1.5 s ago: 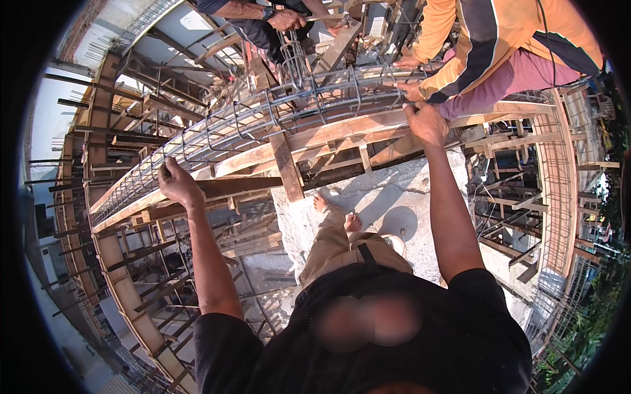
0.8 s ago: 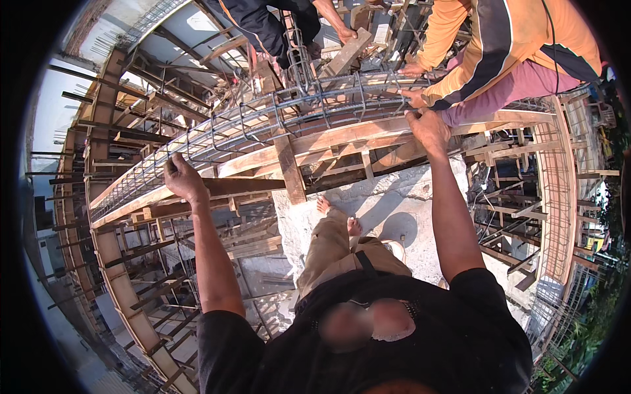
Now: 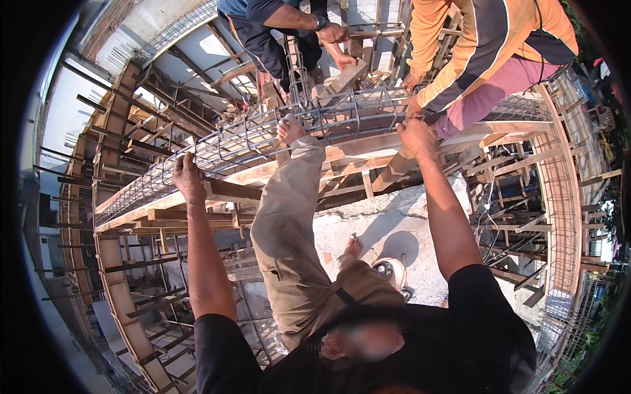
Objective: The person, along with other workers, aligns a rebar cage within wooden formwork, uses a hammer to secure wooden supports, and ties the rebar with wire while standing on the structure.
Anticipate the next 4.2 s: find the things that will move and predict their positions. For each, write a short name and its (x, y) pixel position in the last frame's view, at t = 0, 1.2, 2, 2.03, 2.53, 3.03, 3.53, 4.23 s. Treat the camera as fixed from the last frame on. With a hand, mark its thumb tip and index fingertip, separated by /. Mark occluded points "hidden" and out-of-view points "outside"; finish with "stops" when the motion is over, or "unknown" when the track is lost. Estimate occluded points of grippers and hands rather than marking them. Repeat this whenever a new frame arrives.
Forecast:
long rebar cage: (296, 126) (277, 135) (277, 135) (277, 135) (277, 135) (279, 138) stops
left hand: (187, 153)/(192, 156) (188, 161)/(194, 163) (201, 168)/(207, 172) (200, 167)/(207, 171) (195, 158)/(200, 157) (260, 159)/(253, 157) (258, 162)/(249, 163) (263, 161)/(256, 163)
right hand: (399, 126)/(406, 129) (401, 128)/(411, 125) (383, 141)/(385, 134) (370, 148)/(372, 143) (320, 214)/(330, 210) (294, 207)/(307, 202) (293, 209)/(305, 210) (303, 212)/(317, 208)

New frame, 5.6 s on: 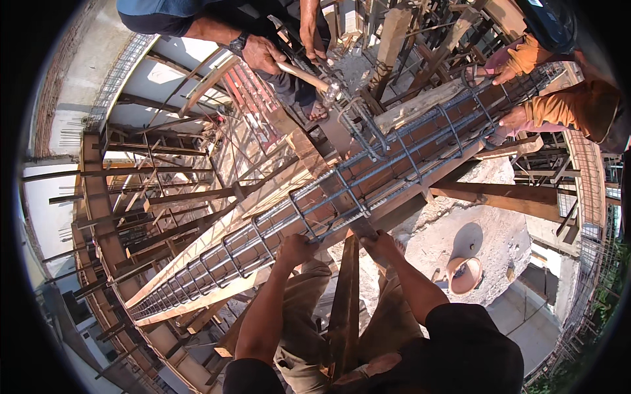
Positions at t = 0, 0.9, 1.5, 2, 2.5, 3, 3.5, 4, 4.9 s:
short wooden plank: (350, 209) (423, 292) (436, 283) (429, 267) (433, 257) (441, 270) (436, 273) (433, 273) (454, 287)
left hand: (315, 245)/(307, 248) (307, 246)/(302, 247) (313, 241)/(308, 241) (312, 242)/(306, 241) (314, 241)/(309, 236) (318, 238)/(312, 233) (316, 240)/(309, 227) (284, 303)/(289, 290) (291, 385)/(315, 383)
right hand: (360, 242)/(372, 233) (440, 339)/(448, 335) (436, 332)/(441, 336) (440, 333)/(445, 324) (442, 326)/(442, 324) (447, 336)/(445, 344) (447, 332)/(445, 337) (449, 322)/(447, 328) (457, 299)/(462, 298)

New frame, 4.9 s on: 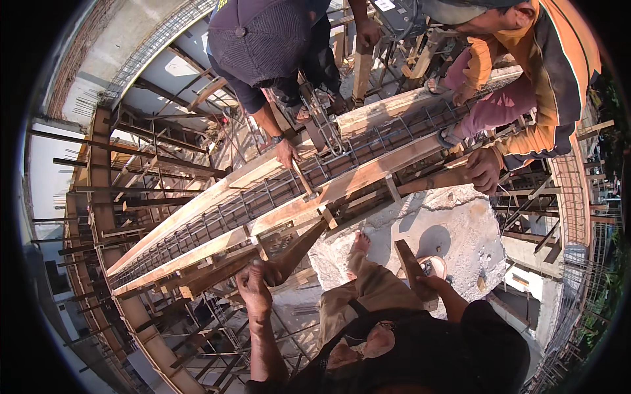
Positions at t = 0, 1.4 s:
short wooden plank: (413, 270) (432, 232)
right hand: (416, 281)/(422, 283) (422, 256)/(424, 256)

